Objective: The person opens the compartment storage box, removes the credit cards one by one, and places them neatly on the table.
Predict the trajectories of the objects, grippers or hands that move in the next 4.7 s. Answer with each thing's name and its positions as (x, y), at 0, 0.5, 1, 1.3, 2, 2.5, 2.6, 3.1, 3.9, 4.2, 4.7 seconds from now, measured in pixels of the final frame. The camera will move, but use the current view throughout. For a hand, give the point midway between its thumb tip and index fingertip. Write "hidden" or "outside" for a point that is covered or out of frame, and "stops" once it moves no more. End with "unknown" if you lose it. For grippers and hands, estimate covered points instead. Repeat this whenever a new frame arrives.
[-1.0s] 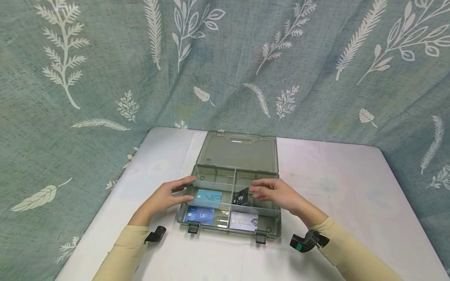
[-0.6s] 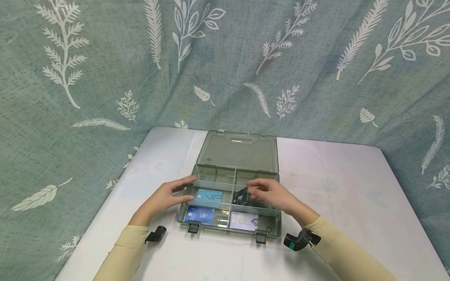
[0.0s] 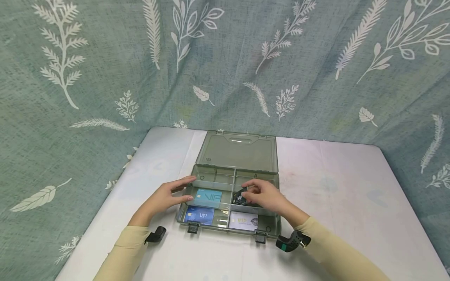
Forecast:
black VIP card: (240, 197) (240, 197) (243, 197) (245, 197) (253, 197) (262, 196) (264, 195) (274, 193) (292, 187) (298, 184) (299, 185)
right hand: (233, 190) (234, 190) (239, 191) (242, 191) (251, 191) (259, 190) (262, 190) (272, 188) (289, 180) (296, 178) (297, 180)

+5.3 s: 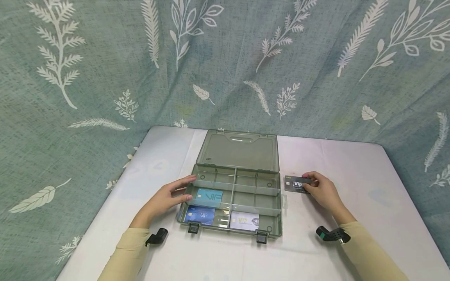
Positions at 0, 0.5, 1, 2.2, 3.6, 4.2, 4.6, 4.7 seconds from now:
right hand: (295, 180) (294, 181) (295, 180) (296, 180) (275, 189) (263, 203) (257, 213) (257, 215)

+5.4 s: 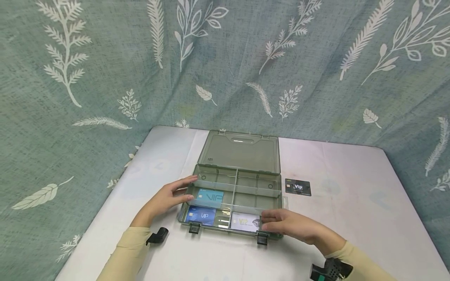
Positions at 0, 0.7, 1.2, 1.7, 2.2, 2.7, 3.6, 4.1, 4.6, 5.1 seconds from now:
white VIP card: (245, 222) (245, 222) (245, 222) (243, 220) (240, 217) (238, 217) (238, 219) (241, 219) (245, 220) (250, 220)
right hand: (253, 218) (251, 219) (252, 217) (251, 214) (246, 207) (240, 206) (232, 211) (235, 213) (242, 214) (247, 213)

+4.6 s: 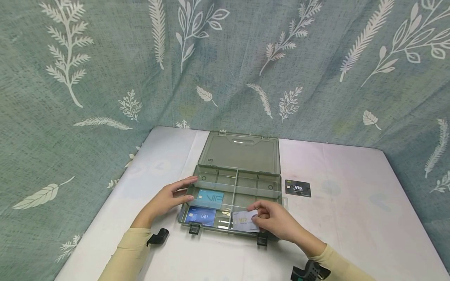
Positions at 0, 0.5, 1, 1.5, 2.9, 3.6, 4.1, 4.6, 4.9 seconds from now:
white VIP card: (245, 221) (250, 221) (256, 218) (264, 214) (301, 200) (321, 192) stops
right hand: (242, 215) (247, 214) (254, 211) (261, 207) (298, 191) (318, 186) (326, 185) (321, 187) (320, 188)

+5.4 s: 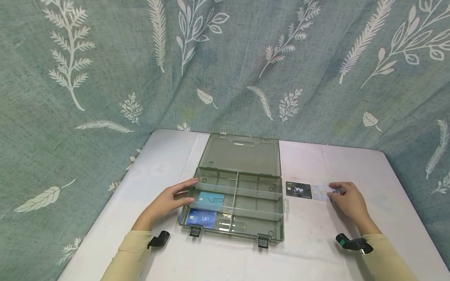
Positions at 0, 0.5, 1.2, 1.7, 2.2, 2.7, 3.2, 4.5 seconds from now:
right hand: (321, 190) (322, 190) (317, 192) (309, 193) (302, 196) (294, 198) (286, 198) (258, 197)

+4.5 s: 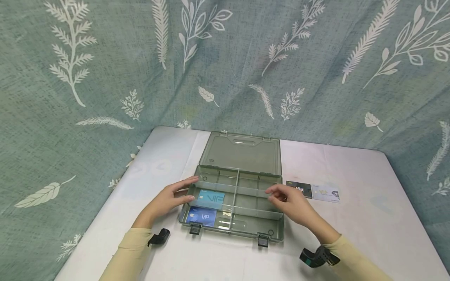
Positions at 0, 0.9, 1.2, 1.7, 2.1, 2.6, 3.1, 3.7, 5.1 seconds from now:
teal VIP card: (211, 199) (211, 199) (211, 199) (211, 199) (211, 199) (207, 200) (204, 199) (203, 197) (199, 191)
right hand: (259, 196) (234, 189) (223, 190) (214, 189) (208, 189) (203, 191) (205, 189) (205, 188) (197, 183)

